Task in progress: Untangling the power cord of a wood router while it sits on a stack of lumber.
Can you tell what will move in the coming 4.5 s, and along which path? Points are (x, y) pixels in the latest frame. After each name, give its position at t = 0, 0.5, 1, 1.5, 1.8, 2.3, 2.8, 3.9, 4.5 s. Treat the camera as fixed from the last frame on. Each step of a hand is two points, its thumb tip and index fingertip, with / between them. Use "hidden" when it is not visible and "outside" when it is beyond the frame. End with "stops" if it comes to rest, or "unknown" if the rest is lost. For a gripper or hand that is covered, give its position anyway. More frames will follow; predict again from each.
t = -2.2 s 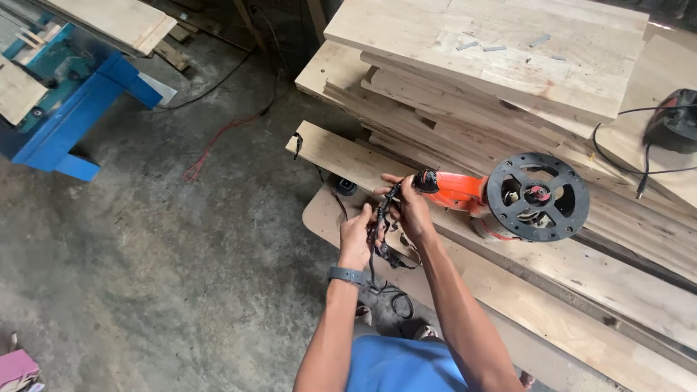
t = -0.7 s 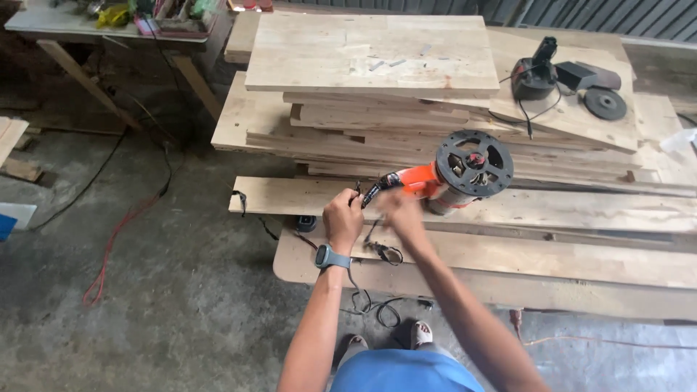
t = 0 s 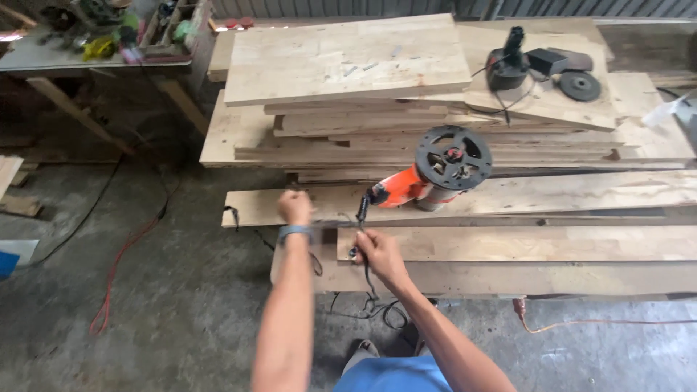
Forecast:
black power cord: (364, 253) (355, 251) (350, 248) (352, 243) (354, 243) (356, 243) (363, 256) stops
long black rubber strip: (384, 253) (384, 253) hidden hidden hidden hidden hidden (398, 239) (378, 264)
left hand: (304, 196)/(305, 195) (354, 222)/(355, 212) (347, 235)/(348, 237) (352, 256)/(351, 264) (357, 263)/(358, 271) (370, 265)/(374, 273) (355, 259)/(354, 248) (344, 294)/(333, 289) (378, 269)/(383, 285)
right hand: (359, 233)/(353, 243) (356, 243)/(363, 225) (356, 212)/(351, 223) (354, 207)/(347, 219) (354, 207)/(350, 219) (353, 203)/(348, 218) (366, 196)/(355, 223) (398, 252)/(391, 248) (395, 266)/(388, 257)

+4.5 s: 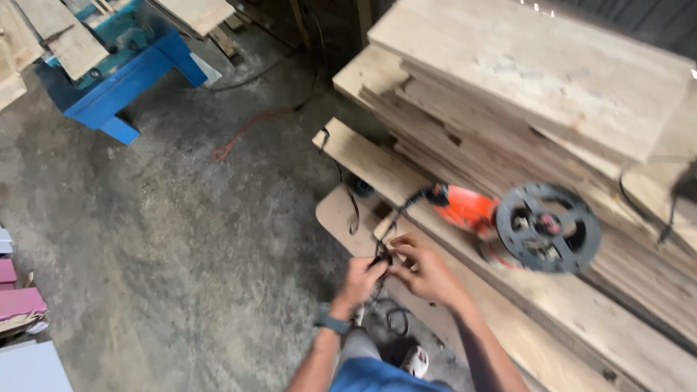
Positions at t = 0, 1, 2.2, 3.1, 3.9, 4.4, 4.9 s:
black power cord: (386, 237) (386, 237) (384, 228) (385, 236) (371, 219) (359, 223) (358, 229)
long black rubber strip: (384, 257) (271, 26) (392, 218) (392, 213) (422, 184) (435, 189) (429, 192)
left hand: (386, 262)/(378, 278) (260, 20)/outside (399, 210)/(404, 206) (394, 185)/(408, 182) (424, 188)/(429, 177) (423, 185)/(420, 188) (418, 188)/(421, 188)
right hand: (388, 268)/(390, 257) (432, 258)/(428, 256) (390, 226)/(402, 213) (393, 226)/(395, 214) (427, 196)/(422, 190) (436, 199)/(432, 190) (444, 204)/(435, 202)

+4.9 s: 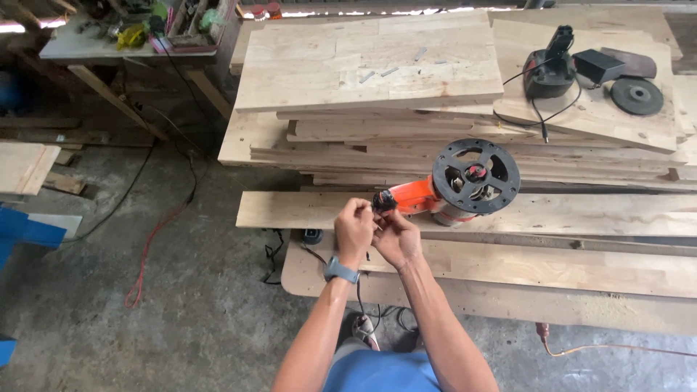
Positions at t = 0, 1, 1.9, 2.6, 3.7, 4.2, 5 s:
black power cord: (359, 289) (359, 273) (360, 249) stops
long black rubber strip: (377, 207) (375, 214) (361, 207) (376, 206) (380, 198) (368, 183) (379, 204)
left hand: (369, 210)/(371, 209) (365, 222)/(363, 230) (356, 204)/(360, 198) (374, 209)/(373, 207) (396, 190)/(391, 192) (359, 170)/(361, 176) (398, 226)/(395, 230)
right hand: (393, 208)/(386, 211) (403, 211)/(386, 210) (404, 201)/(385, 198) (401, 204)/(383, 212) (401, 197)/(400, 191) (389, 209)/(393, 196) (409, 208)/(402, 214)

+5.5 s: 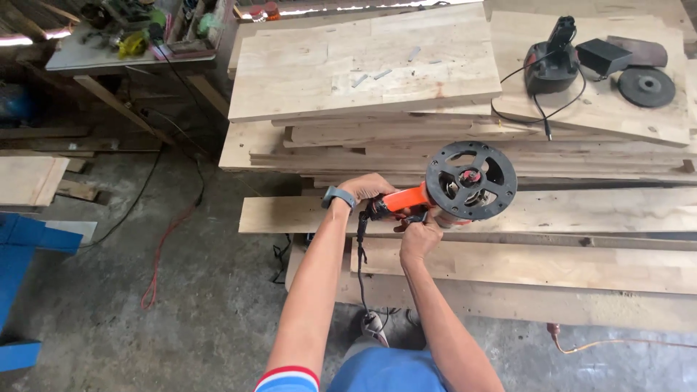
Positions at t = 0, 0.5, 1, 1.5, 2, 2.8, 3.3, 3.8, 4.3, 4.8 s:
long black rubber strip: (408, 218) (388, 180) (365, 226) (375, 233) (359, 245) (379, 181) (386, 210) (380, 195) (369, 198) (368, 133)
left hand: (401, 199)/(399, 196) (384, 175)/(385, 177) (350, 258)/(364, 264) (381, 284)/(386, 268) (359, 213)/(372, 204) (377, 164)/(376, 169) (418, 170)/(416, 173) (385, 197)/(391, 176) (359, 206)/(367, 185) (362, 160)/(360, 162)
right hand: (415, 216)/(407, 205) (385, 220)/(396, 210) (380, 219)/(405, 206) (368, 242)/(375, 239) (359, 221)/(352, 219) (361, 241)/(358, 238) (392, 201)/(391, 190) (403, 202)/(400, 203) (367, 207)/(370, 204) (360, 165)/(354, 153)

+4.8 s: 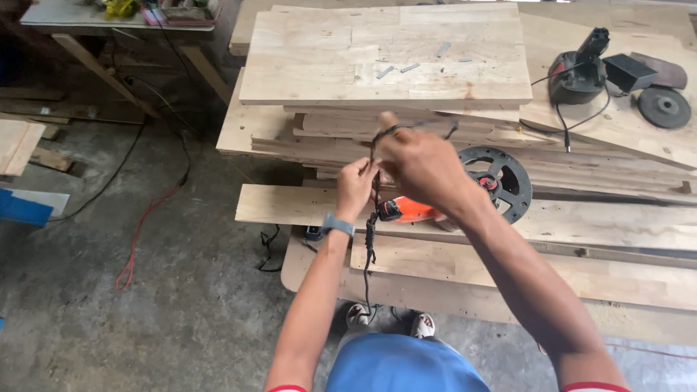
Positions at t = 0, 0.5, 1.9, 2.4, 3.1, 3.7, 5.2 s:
long black rubber strip: (392, 133) (371, 196) (407, 159) (420, 170) (417, 171) (397, 210) (377, 243)
left hand: (380, 160)/(375, 161) (343, 204)/(347, 201) (375, 204)/(382, 179) (412, 183)/(415, 190) (406, 168)/(408, 169) (405, 222)/(412, 192) (376, 238)/(381, 232)
right hand: (386, 167)/(381, 154) (395, 263)/(394, 256) (421, 134)/(426, 127) (427, 164)/(414, 136) (413, 244)/(419, 219) (408, 222)/(409, 221) (365, 241)/(364, 246)

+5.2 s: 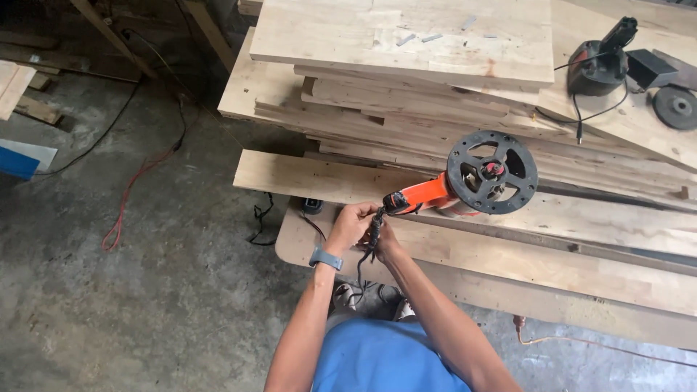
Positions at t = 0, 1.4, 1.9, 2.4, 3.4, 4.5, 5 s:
black power cord: (368, 248) (374, 239) (374, 239) (374, 239) (374, 239) (376, 246) (377, 216)
long black rubber strip: (377, 221) (371, 175) (415, 177) (384, 183) (362, 139) (447, 252) (523, 239)
left hand: (376, 215)/(382, 210) (388, 147)/(371, 149) (441, 160)/(422, 152) (419, 156)/(394, 148) (341, 90)/(343, 99) (384, 207)/(389, 217) (403, 219)/(402, 220)
right hand: (364, 218)/(363, 222) (397, 178)/(386, 167) (411, 221)/(403, 217) (413, 209)/(416, 214) (415, 211)/(419, 218) (479, 334)/(491, 356) (593, 246)/(609, 236)

